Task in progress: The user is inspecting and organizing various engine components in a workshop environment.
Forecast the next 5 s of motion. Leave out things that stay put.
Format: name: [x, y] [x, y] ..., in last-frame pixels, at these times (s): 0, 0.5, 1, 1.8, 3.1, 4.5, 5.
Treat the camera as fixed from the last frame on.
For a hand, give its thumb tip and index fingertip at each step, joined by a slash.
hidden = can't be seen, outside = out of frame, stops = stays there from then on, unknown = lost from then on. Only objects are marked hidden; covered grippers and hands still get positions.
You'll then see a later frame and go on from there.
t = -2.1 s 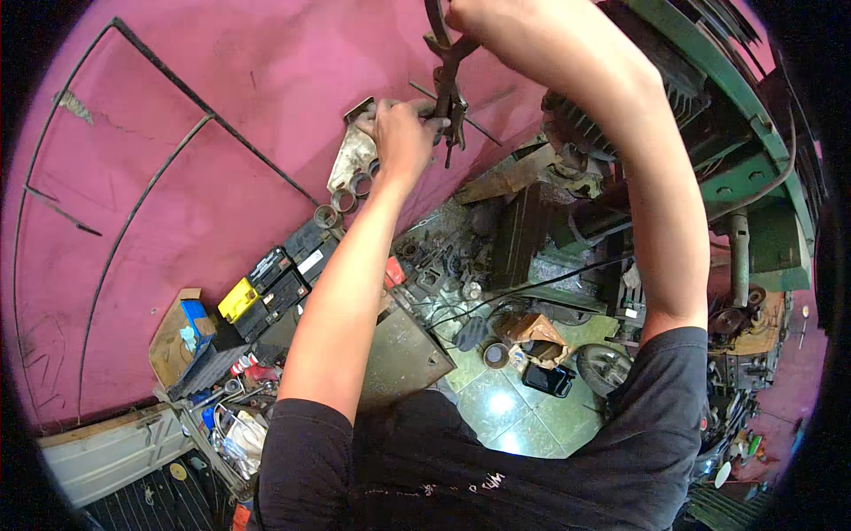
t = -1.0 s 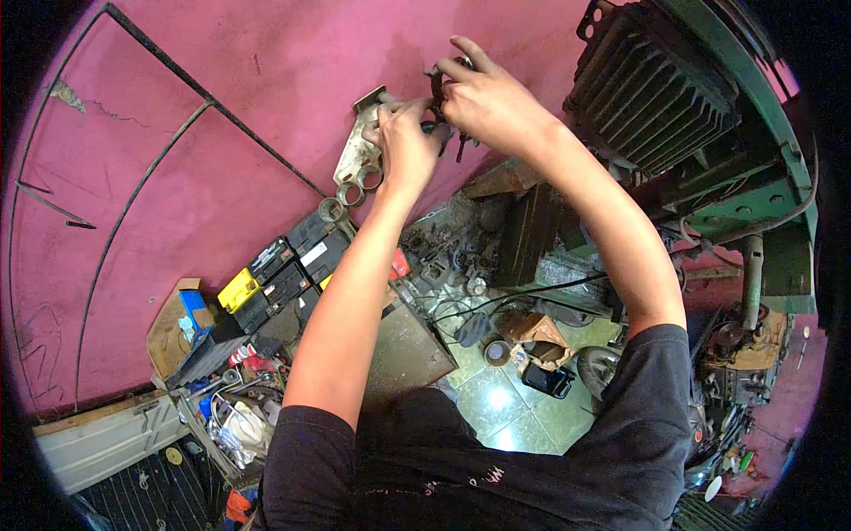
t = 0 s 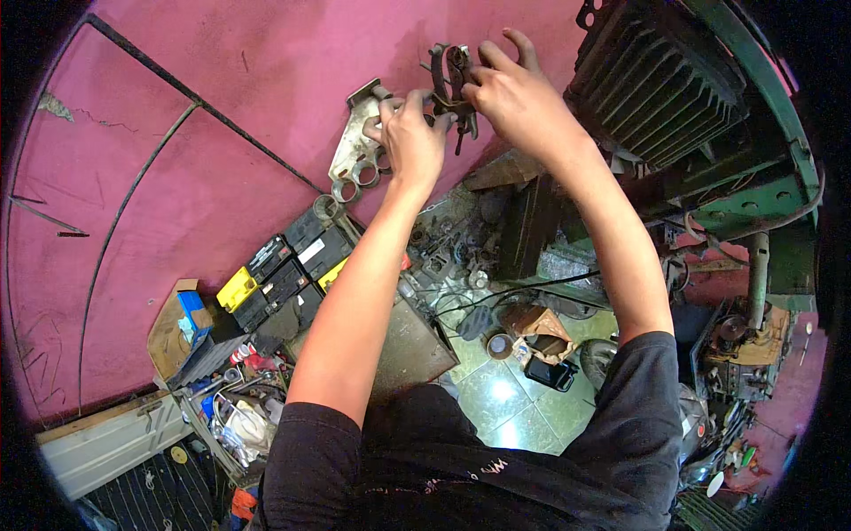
black toothed drive belt: hidden hidden [272, 388] [272, 388] [280, 390] [249, 397] [249, 397]
left hand: [449, 120]/[429, 96] [445, 139]/[430, 98] [381, 270]/[359, 237] [288, 434]/[276, 423] [265, 397]/[263, 386] [289, 408]/[290, 396] [285, 408]/[283, 399]
right hand: [482, 102]/[481, 95] [490, 136]/[468, 117] [433, 301]/[425, 278] [331, 411]/[321, 397] [292, 405]/[291, 394] [332, 399]/[321, 388] [326, 401]/[319, 389]

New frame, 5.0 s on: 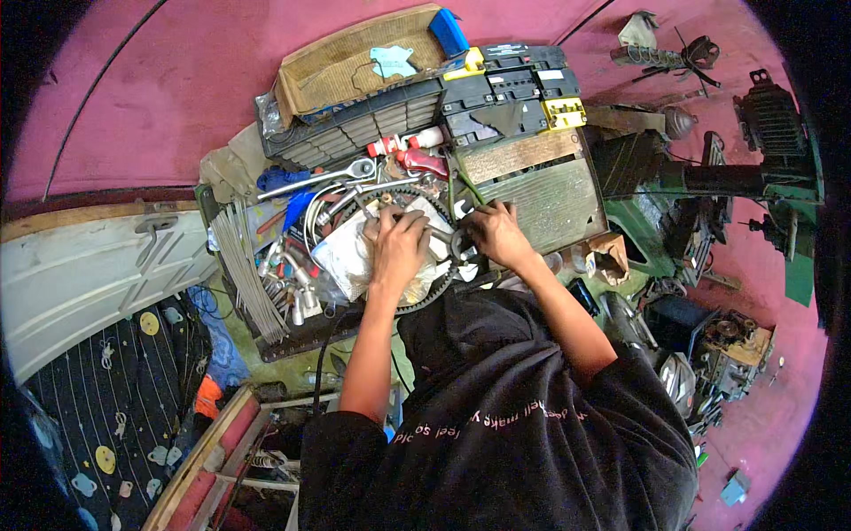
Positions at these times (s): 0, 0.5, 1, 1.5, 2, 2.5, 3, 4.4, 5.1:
metal socket wrench with rusty handle: [396, 183] [403, 181] [404, 183] [400, 185] [463, 177] [591, 164] [699, 124] [706, 64] [700, 66]
left hand: [426, 231]/[427, 219] [374, 187]/[375, 186] [376, 189]/[375, 184] [376, 192]/[372, 181] [420, 186]/[427, 172] [548, 169]/[560, 158] [662, 114]/[670, 107] [668, 58]/[676, 45] [668, 71]/[669, 43]
right hand: [476, 235]/[468, 220] [439, 186]/[433, 169] [436, 180]/[430, 167] [433, 186]/[429, 171] [486, 192]/[480, 167] [598, 194]/[607, 169] [698, 145]/[712, 128] [719, 65]/[724, 57] [722, 64]/[724, 59]

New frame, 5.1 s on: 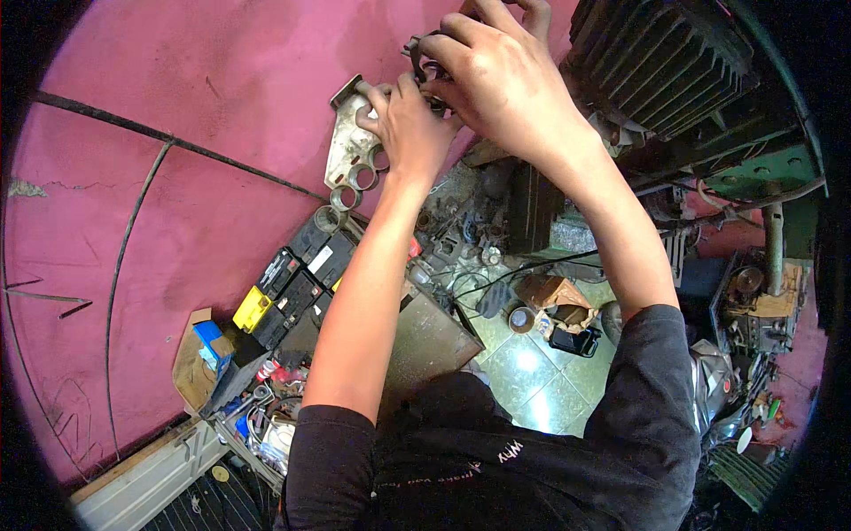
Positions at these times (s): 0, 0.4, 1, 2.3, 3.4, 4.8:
left hand: [450, 113]/[417, 78] [449, 113]/[422, 87] [451, 114]/[422, 87] [438, 114]/[422, 91] [393, 298]/[375, 278] [359, 434]/[347, 421]
right hand: [446, 69]/[445, 50] [446, 76]/[447, 57] [442, 76]/[439, 62] [427, 98]/[428, 90] [474, 270]/[466, 256] [369, 402]/[356, 392]

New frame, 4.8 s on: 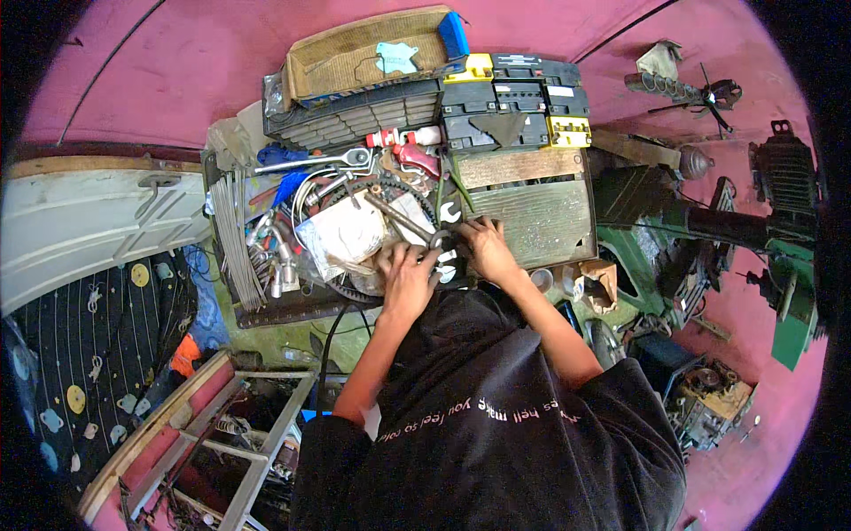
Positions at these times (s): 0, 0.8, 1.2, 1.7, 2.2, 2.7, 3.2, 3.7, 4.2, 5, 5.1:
rusty forked holder tool: [425, 235] [443, 229] [555, 203] [699, 162] [718, 134] [724, 108] [697, 98] [694, 92] stops
left hand: [436, 275]/[436, 252] [420, 266]/[417, 248] [488, 237]/[485, 210] [643, 174]/[649, 157] [681, 136]/[686, 124] [705, 95]/[714, 83] [689, 84]/[689, 70] [671, 86]/[676, 65] [540, 187]/[545, 171] [357, 243]/[348, 232] [334, 246]/[325, 235]
right hand: [463, 246]/[456, 229] [468, 247]/[467, 230] [538, 238]/[544, 209] [658, 200]/[671, 187] [691, 163]/[700, 156] [706, 131]/[717, 128] [673, 117]/[698, 117] [668, 121]/[689, 118] [582, 209]/[585, 189] [481, 226]/[475, 200] [461, 230]/[456, 208]

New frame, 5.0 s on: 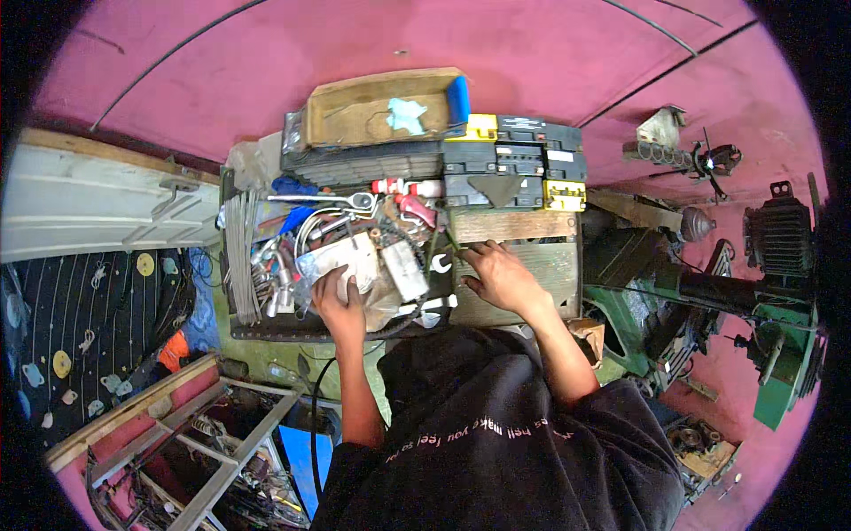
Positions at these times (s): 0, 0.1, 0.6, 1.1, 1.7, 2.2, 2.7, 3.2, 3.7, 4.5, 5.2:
long chrome ratchet wrench: [323, 199] [323, 199] [323, 199] [320, 199] [314, 200] [329, 206] [407, 236] [600, 245] [748, 181] [732, 154] [702, 146]
left hand: [352, 279]/[345, 268] [331, 278]/[324, 267] [275, 214]/[266, 202] [287, 203]/[285, 192] [289, 204]/[288, 195] [298, 219]/[303, 211] [350, 247]/[348, 235] [519, 238]/[525, 224] [683, 170]/[689, 157] [685, 152]/[691, 144] [686, 152]/[688, 143]
right hand: [468, 279]/[466, 255] [450, 281]/[448, 259] [390, 211]/[387, 195] [390, 199]/[385, 186] [389, 200]/[382, 181] [392, 205]/[382, 188] [476, 242]/[478, 223] [648, 267]/[661, 247] [783, 202]/[789, 189] [765, 158]/[765, 148] [719, 154]/[718, 142]

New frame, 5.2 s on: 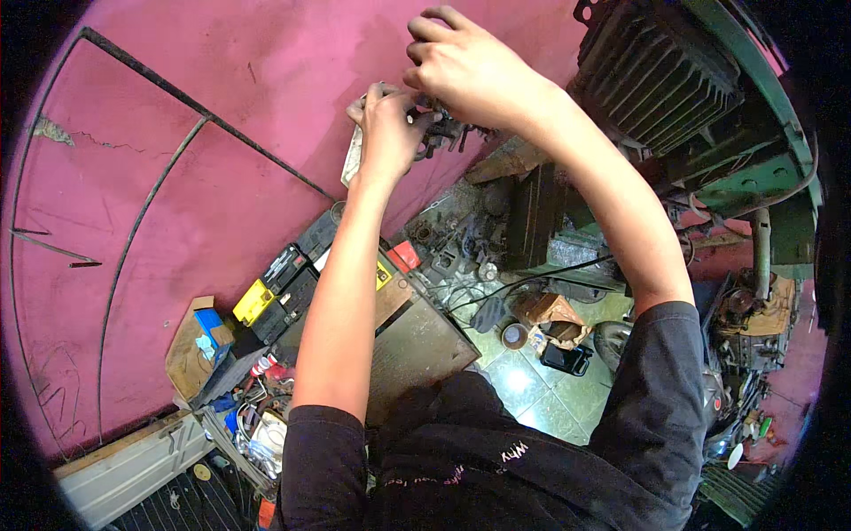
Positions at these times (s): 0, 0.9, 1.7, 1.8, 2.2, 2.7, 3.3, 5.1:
left hand: [430, 117]/[424, 103] [416, 147]/[411, 128] [366, 409]/[360, 404] [359, 415]/[352, 410] [325, 441]/[315, 434] [294, 450]/[284, 445] [263, 433]/[255, 429] [301, 423]/[286, 412]
right hand: [442, 87]/[426, 75] [438, 107]/[418, 97] [428, 390]/[417, 378] [422, 396]/[409, 384] [376, 405]/[368, 388] [364, 429]/[357, 417] [304, 423]/[299, 416] [328, 405]/[326, 397]

